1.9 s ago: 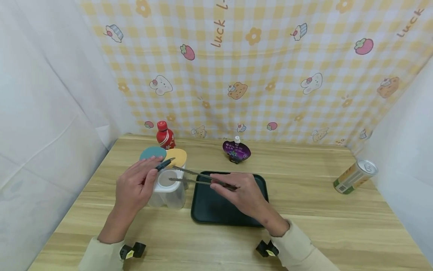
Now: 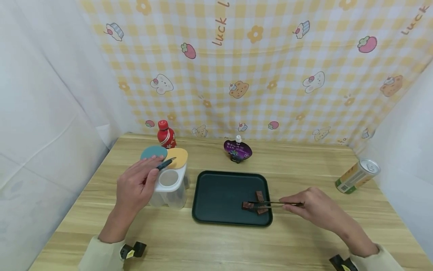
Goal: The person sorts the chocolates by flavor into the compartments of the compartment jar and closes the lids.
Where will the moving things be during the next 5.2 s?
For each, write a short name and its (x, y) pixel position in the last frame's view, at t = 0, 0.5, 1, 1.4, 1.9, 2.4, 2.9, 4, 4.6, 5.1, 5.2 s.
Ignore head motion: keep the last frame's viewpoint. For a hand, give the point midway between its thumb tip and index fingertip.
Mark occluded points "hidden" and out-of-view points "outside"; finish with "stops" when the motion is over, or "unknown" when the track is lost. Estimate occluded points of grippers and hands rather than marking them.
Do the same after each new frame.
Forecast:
metal tongs: (275, 204) (269, 196) (237, 183) (208, 180) (204, 180) (215, 180) (244, 190) (290, 209) (288, 209) (275, 199) (269, 196)
brown chocolate piece: (248, 205) (236, 197) (201, 182) (173, 178) hidden hidden hidden hidden hidden hidden hidden
brown chocolate piece: (262, 210) (262, 210) (262, 210) (262, 210) (262, 210) (262, 210) (262, 210) (262, 210) (259, 209) (244, 196) (237, 192)
right hand: (280, 207) (274, 200) (244, 186) (216, 183) (210, 183) (221, 182) (248, 193) (293, 212) (293, 213) (279, 203) (273, 200)

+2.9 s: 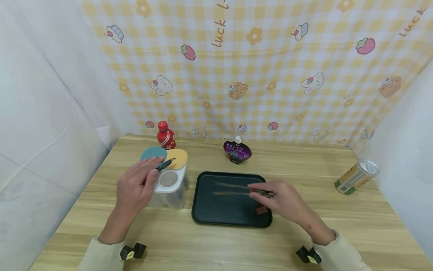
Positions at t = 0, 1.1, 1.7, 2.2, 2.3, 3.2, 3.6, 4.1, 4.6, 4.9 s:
metal tongs: (244, 190) (289, 210) (287, 210) (275, 199) (268, 196) (209, 181) (204, 181) (203, 180) (219, 183) (239, 189)
brown chocolate piece: (262, 211) (262, 211) (259, 209) (243, 196) (236, 193) (175, 177) (170, 177) hidden hidden hidden
right hand: (248, 193) (293, 213) (292, 214) (279, 203) (273, 200) (215, 185) (210, 185) (210, 184) (224, 187) (245, 193)

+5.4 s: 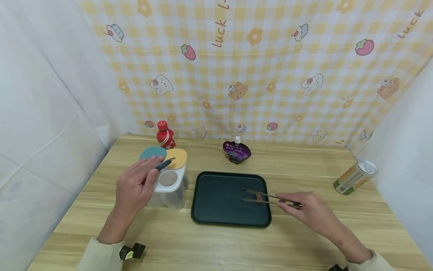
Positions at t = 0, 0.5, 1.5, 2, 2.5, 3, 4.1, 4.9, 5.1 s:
metal tongs: (273, 199) (284, 199) (286, 198) (274, 190) (234, 176) (207, 176) (230, 181) (280, 192) (283, 191)
brown chocolate piece: (258, 197) (258, 197) (260, 195) (243, 185) (198, 171) (172, 173) hidden hidden hidden
right hand: (276, 203) (288, 203) (289, 202) (279, 194) (238, 180) (211, 180) (236, 185) (284, 194) (287, 194)

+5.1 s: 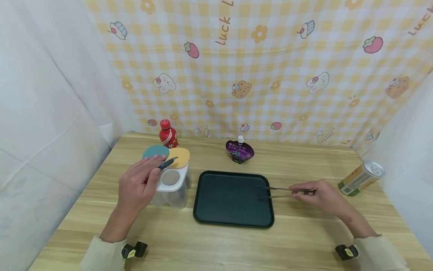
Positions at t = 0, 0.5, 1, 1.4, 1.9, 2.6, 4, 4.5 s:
dark blue jar lid: (166, 163) (166, 163) (166, 163) (166, 163) (167, 164) (166, 167) (168, 177) (168, 178)
left hand: (158, 165) (158, 165) (158, 165) (158, 165) (158, 166) (160, 168) (164, 178) (164, 177)
right hand: (291, 194) (290, 196) (289, 197) (276, 185) (218, 166) (172, 160) (174, 172) (174, 173)

